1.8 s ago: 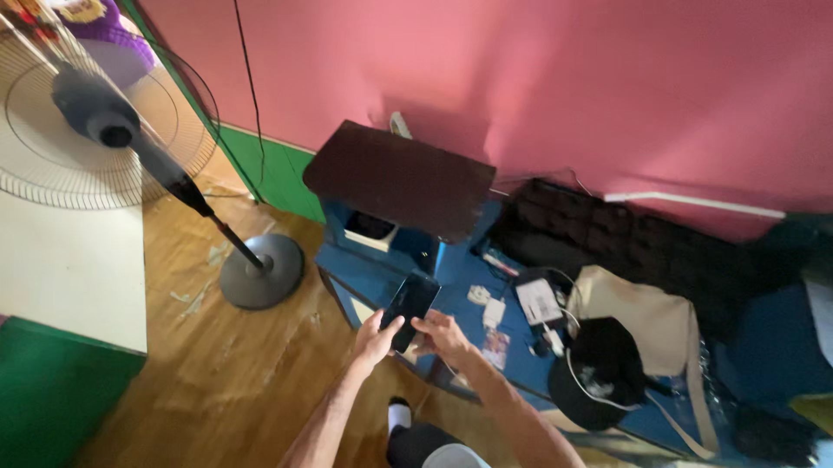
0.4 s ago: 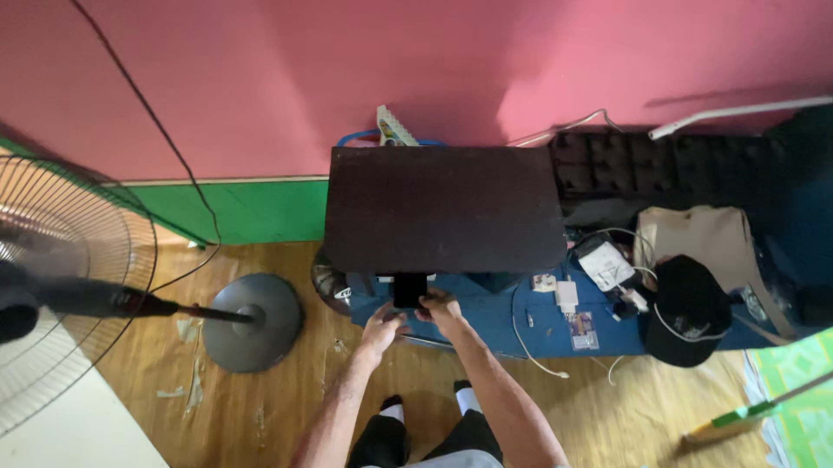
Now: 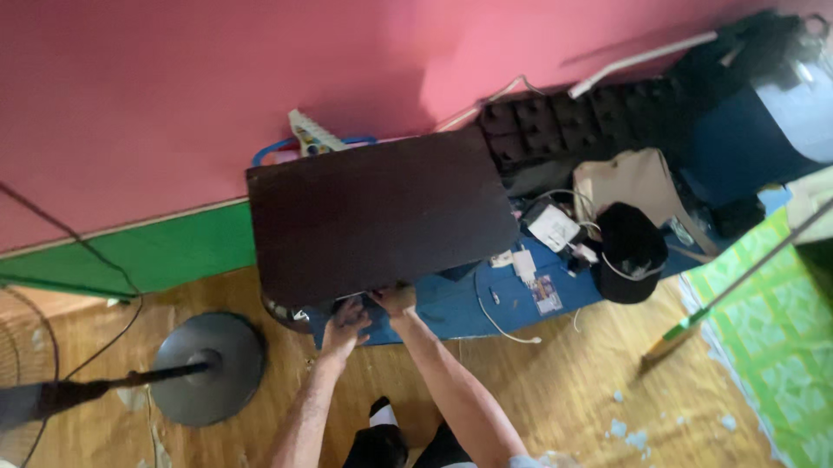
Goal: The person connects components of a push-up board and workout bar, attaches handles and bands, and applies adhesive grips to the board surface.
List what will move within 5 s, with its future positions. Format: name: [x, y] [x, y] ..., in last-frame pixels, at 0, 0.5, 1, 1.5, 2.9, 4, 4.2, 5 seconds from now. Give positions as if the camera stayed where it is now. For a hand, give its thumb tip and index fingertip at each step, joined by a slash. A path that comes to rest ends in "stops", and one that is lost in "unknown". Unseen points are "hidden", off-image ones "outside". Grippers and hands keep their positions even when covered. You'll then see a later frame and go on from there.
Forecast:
left hand: [365, 320]/[357, 299] [373, 314]/[361, 294] [376, 317]/[372, 312] [453, 319]/[452, 312] [573, 198]/[567, 199] [584, 169]/[575, 171] [595, 162]/[585, 160] [566, 156]/[567, 126]
right hand: [363, 286]/[370, 275] [385, 283]/[380, 280] [401, 289]/[388, 287] [495, 301]/[487, 298] [666, 212]/[657, 207] [618, 132]/[613, 138] stops

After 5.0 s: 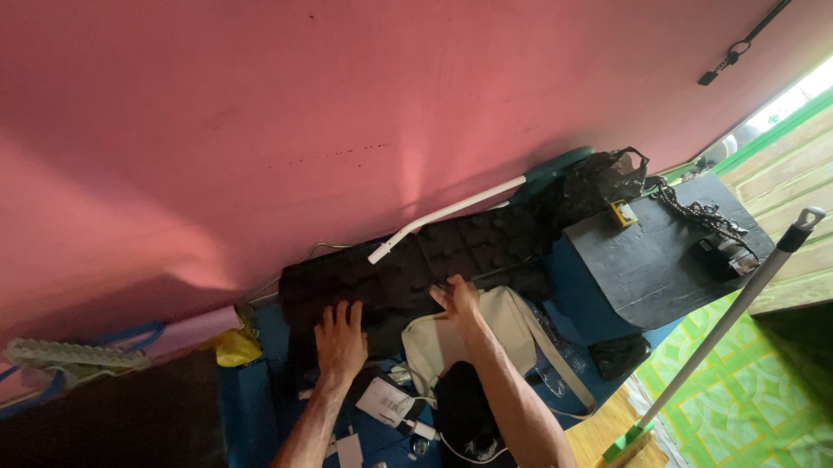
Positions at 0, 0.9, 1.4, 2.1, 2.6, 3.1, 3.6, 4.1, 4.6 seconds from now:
black push-up board with colored markings: [419, 260] [402, 263] [406, 266] [455, 287] [456, 280] [395, 284] [248, 324] [138, 357] [110, 370]
left hand: [363, 336]/[356, 303] [311, 324]/[316, 309] [309, 334]/[300, 315] [303, 382]/[292, 347] [312, 378]/[307, 358] [233, 399]/[230, 378] [50, 454]/[53, 442] outside outside
right hand: [450, 278]/[449, 276] [435, 258]/[439, 257] [446, 246]/[452, 256] [475, 319]/[465, 309] [469, 347]/[463, 332] [411, 355]/[407, 353] [255, 414]/[255, 407] [126, 449]/[135, 436] [98, 455]/[112, 445]

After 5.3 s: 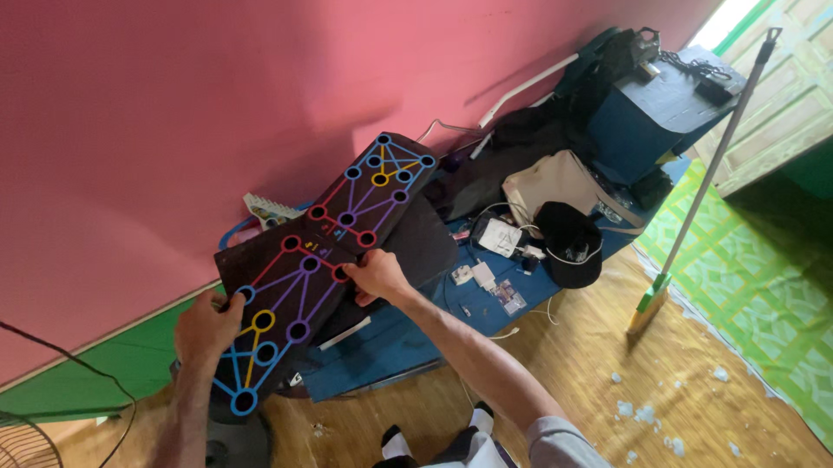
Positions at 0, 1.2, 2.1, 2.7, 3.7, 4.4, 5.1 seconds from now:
black push-up board with colored markings: [324, 241] [341, 264] stops
dark bucket hat with light lining: [523, 129] [523, 129] [523, 129] [542, 158] [566, 162] [615, 164] [635, 180]
left hand: [241, 297]/[224, 305] [520, 228]/[510, 220] [549, 212]/[539, 210] [555, 196]/[547, 194] [572, 192]/[562, 187] [609, 166]/[612, 155] [628, 173]/[627, 168]
right hand: [346, 266]/[358, 280] [533, 222]/[531, 226] [547, 188]/[550, 181] [589, 146]/[577, 144] [598, 152]/[586, 147] [623, 179]/[632, 154] [621, 216]/[632, 187]

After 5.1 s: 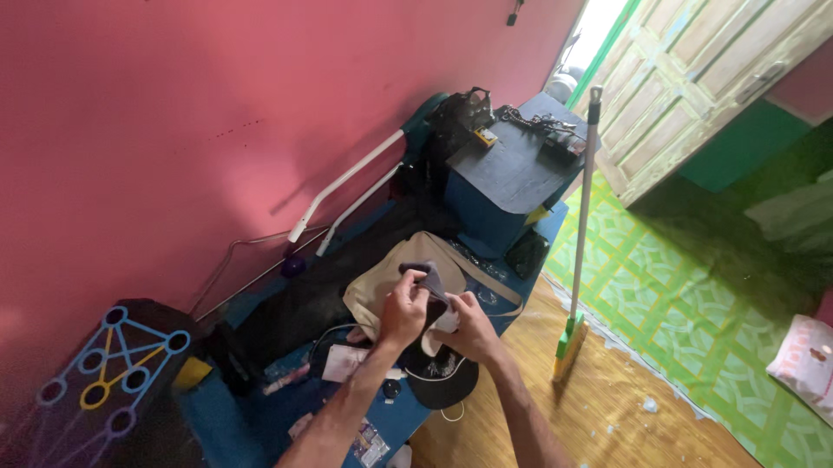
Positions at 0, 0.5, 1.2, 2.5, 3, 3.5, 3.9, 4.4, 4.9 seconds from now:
dark bucket hat with light lining: [432, 296] [459, 292] [533, 174] [526, 159] stops
black plastic bag: [459, 120] [459, 120] [459, 120] [451, 135] [446, 128] [397, 143] [369, 214] [391, 259] [401, 282]
left hand: [425, 287]/[425, 278] [441, 287]/[445, 280] [453, 257]/[449, 256] [414, 231]/[409, 233] [418, 231]/[410, 231] [418, 200]/[382, 172] [370, 244]/[367, 245] [402, 274]/[356, 233] [402, 290]/[392, 274]
right hand: [432, 336]/[441, 295] [469, 315]/[470, 307] [552, 199]/[556, 178] [455, 169]/[455, 158] [446, 132]/[445, 128] [422, 154]/[411, 154] [384, 232]/[385, 192] [397, 272]/[392, 270] [409, 264]/[403, 262]

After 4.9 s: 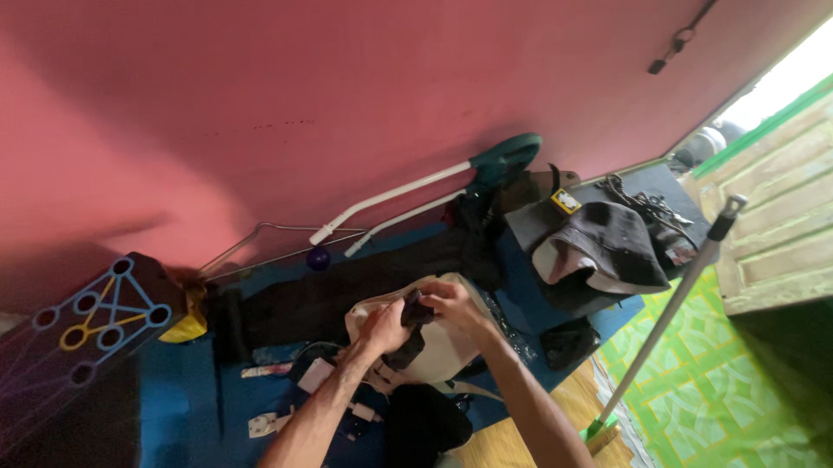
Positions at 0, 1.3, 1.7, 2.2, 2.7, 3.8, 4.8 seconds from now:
black plastic bag: [410, 328] [407, 320] [408, 323] [405, 322] [411, 319] [394, 413] outside
black push-up handle: hidden [462, 246] [463, 244] [465, 245] [459, 244] [410, 316] outside
left hand: [411, 324]/[406, 303] [407, 328]/[401, 286] [409, 330]/[402, 288] [407, 332]/[399, 289] [415, 322]/[409, 285] [416, 357]/[411, 343] outside
right hand: [425, 299]/[420, 293] [478, 271]/[479, 268] [467, 266]/[480, 264] [467, 268]/[480, 266] [465, 271]/[476, 271] [438, 348]/[426, 352] outside

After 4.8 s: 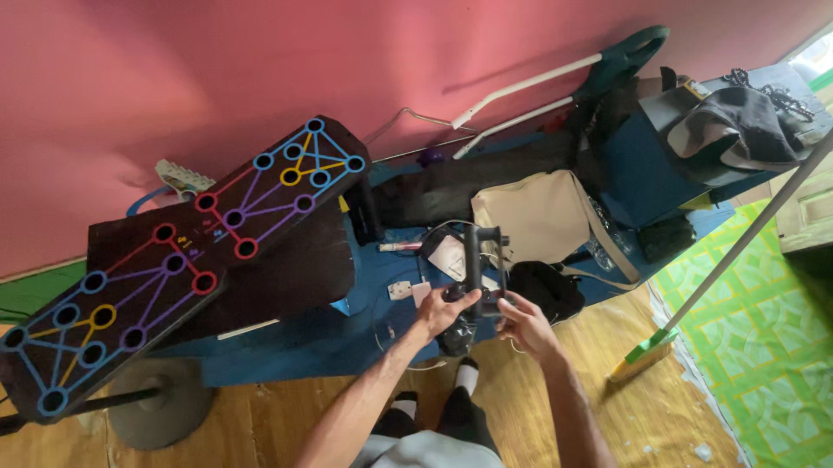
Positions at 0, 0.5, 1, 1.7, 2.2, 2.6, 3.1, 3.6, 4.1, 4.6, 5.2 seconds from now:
black plastic bag: [456, 331] [395, 332] [395, 314] [394, 308] [408, 311] [456, 334] [510, 449] outside outside outside outside
black push-up handle: [483, 268] [388, 263] [370, 256] [364, 256] [379, 253] [446, 268] [540, 376] outside outside outside outside
black push-up handle: [364, 212] [364, 212] [364, 212] [367, 217] [427, 205] [486, 256] [568, 390] outside outside outside outside
left hand: [476, 297]/[469, 298] [397, 292]/[386, 293] [386, 282]/[361, 284] [379, 276]/[351, 281] [398, 276]/[384, 285] [457, 298]/[446, 297] [531, 419]/[522, 410] outside outside outside outside
right hand: [502, 301]/[492, 295] [421, 281]/[419, 276] [386, 238]/[388, 235] [373, 228]/[381, 227] [445, 231]/[440, 236] [504, 294]/[494, 284] [573, 433]/[560, 419] outside outside outside outside

